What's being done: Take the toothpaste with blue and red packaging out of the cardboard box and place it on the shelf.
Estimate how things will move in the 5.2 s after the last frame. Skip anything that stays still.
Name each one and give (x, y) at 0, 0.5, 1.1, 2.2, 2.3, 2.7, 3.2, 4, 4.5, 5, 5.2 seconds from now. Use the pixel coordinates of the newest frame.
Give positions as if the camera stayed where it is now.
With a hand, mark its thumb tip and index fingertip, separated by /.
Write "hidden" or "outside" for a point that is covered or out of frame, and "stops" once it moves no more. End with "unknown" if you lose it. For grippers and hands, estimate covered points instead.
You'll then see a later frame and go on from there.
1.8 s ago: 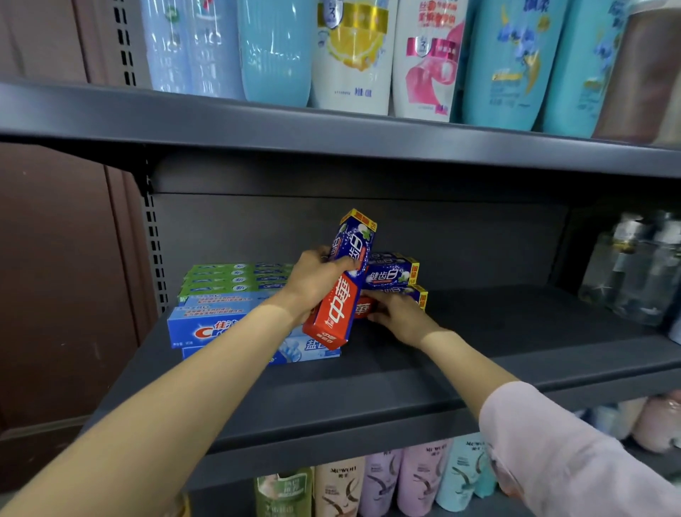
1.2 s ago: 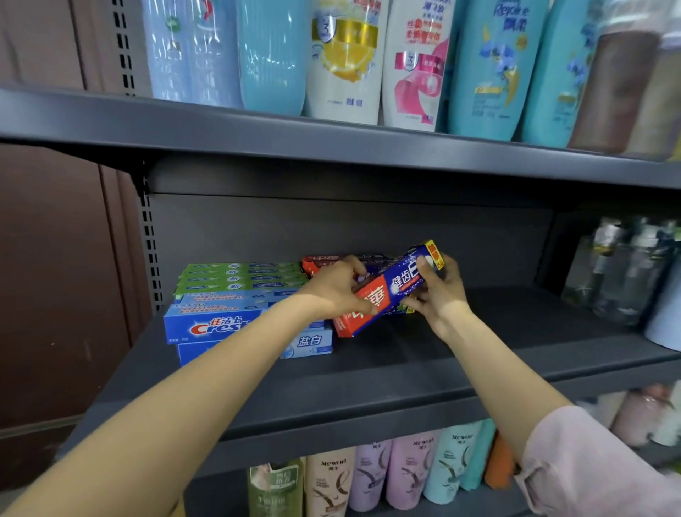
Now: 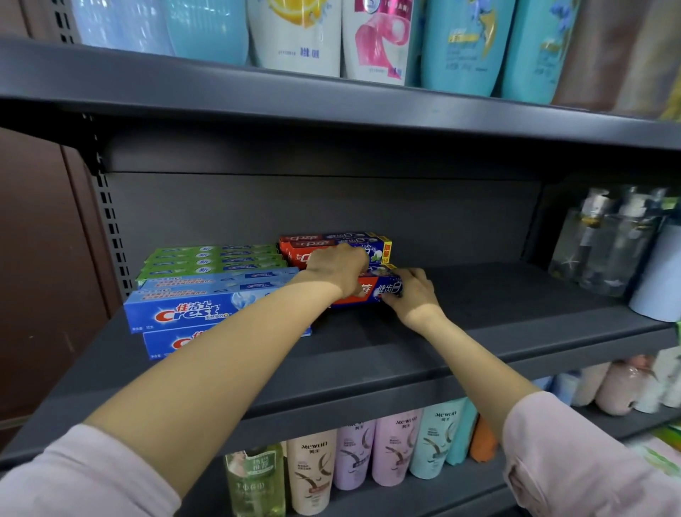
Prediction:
blue and red toothpaste box: hidden hidden hidden outside outside outside outside outside outside (511, 393) (420, 334)
blue and red toothpaste box: hidden hidden hidden outside outside outside outside outside outside (591, 402) (511, 357)
left hand: (362, 285)/(360, 262) (331, 296)/(346, 272) (378, 297)/(385, 291) outside outside outside outside outside outside (528, 394)/(531, 378) (428, 345)/(411, 320)
right hand: (384, 290)/(392, 267) (382, 294)/(374, 271) (443, 318)/(429, 301) outside outside outside outside outside outside (587, 374)/(579, 375) (497, 334)/(501, 339)

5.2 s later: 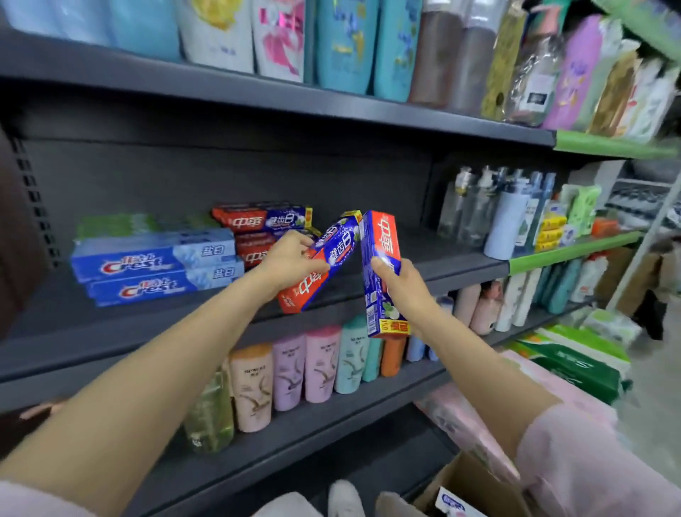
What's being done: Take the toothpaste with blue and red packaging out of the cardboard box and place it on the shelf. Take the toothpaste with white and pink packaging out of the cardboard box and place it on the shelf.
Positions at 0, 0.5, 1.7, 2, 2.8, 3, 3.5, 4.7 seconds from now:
blue and red toothpaste box: (321, 261) (284, 244) (272, 250) stops
blue and red toothpaste box: (383, 274) (335, 245) (286, 213) (271, 221) stops
left hand: (329, 270)/(317, 255) (293, 246)/(288, 228) (261, 224)/(256, 200) (231, 220)/(239, 203) (354, 267)/(358, 263) (414, 330)/(418, 334) (469, 466)/(466, 464) outside
right hand: (372, 257)/(379, 264) (327, 232)/(337, 235) (303, 221)/(290, 202) (282, 218)/(276, 201) (386, 291)/(381, 285) (449, 362)/(447, 364) outside/(523, 503) outside

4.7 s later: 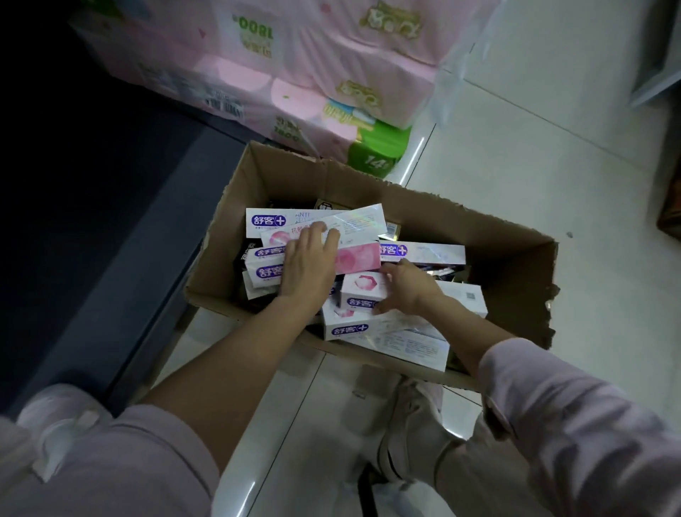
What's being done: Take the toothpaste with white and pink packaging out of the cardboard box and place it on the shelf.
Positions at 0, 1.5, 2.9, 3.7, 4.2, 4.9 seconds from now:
white and green toothpaste box: (378, 324) (360, 305) hidden hidden hidden hidden
left hand: (326, 254)/(335, 226) (321, 248)/(322, 263) unknown
right hand: (371, 310)/(376, 270) (375, 247)/(376, 220) unknown

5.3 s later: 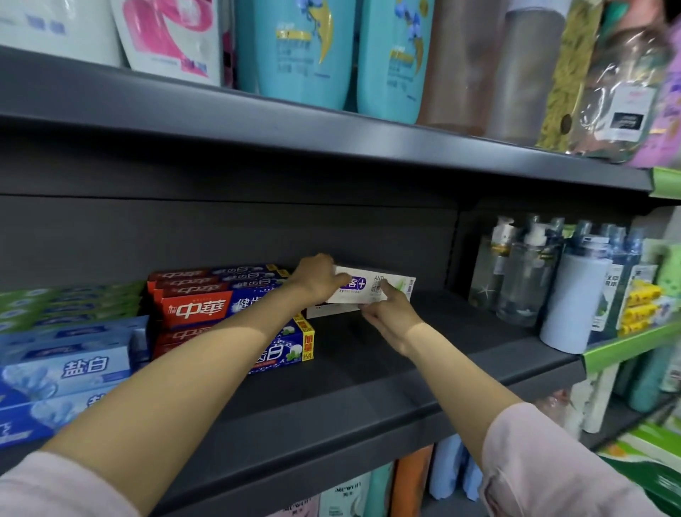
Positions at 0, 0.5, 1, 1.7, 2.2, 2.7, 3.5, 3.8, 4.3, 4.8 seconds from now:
white and green toothpaste box: (367, 287) (370, 294) (353, 306) (347, 291) stops
left hand: (350, 272)/(336, 275) (342, 295)/(327, 285) (329, 297)/(313, 284) (441, 410)/(445, 419) outside outside outside outside outside outside
right hand: (370, 306)/(382, 282) (377, 311)/(390, 284) (363, 314)/(364, 288) (495, 468)/(468, 446) outside outside outside outside outside outside

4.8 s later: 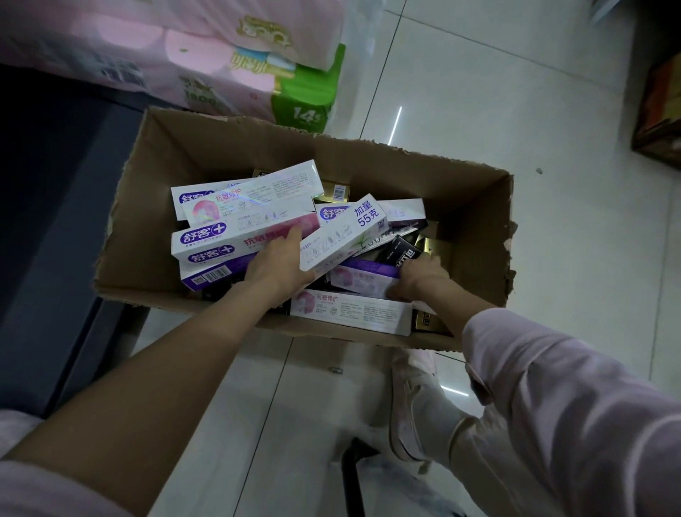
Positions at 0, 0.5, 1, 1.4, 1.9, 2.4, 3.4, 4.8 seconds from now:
white and green toothpaste box: (330, 239) (322, 248) (283, 170) hidden hidden hidden hidden hidden
white and pink toothpaste box: (378, 279) (376, 275) (381, 217) hidden hidden hidden hidden hidden
left hand: (315, 271)/(305, 234) (316, 262)/(302, 230) (281, 181)/(239, 171) unknown
right hand: (385, 289)/(407, 266) (372, 282)/(394, 255) (349, 212)/(373, 207) unknown

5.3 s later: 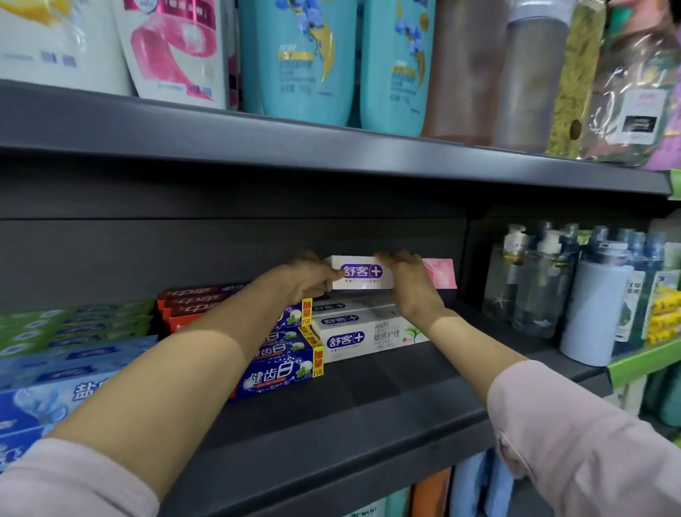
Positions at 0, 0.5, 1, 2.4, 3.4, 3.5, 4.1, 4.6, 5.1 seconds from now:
white and pink toothpaste box: (392, 273) (355, 271) (350, 282) hidden hidden hidden hidden (349, 286) (349, 286)
white and pink toothpaste box: outside outside outside outside outside outside outside outside (394, 330)
white and pink toothpaste box: outside outside outside outside outside outside outside outside (461, 351)
left hand: (343, 275)/(340, 277) (319, 261)/(308, 265) (307, 283)/(303, 269) outside outside outside outside outside (387, 319)/(365, 339)
right hand: (399, 282)/(378, 247) (351, 282)/(346, 248) (360, 289)/(353, 266) outside outside outside outside outside (486, 337)/(459, 341)

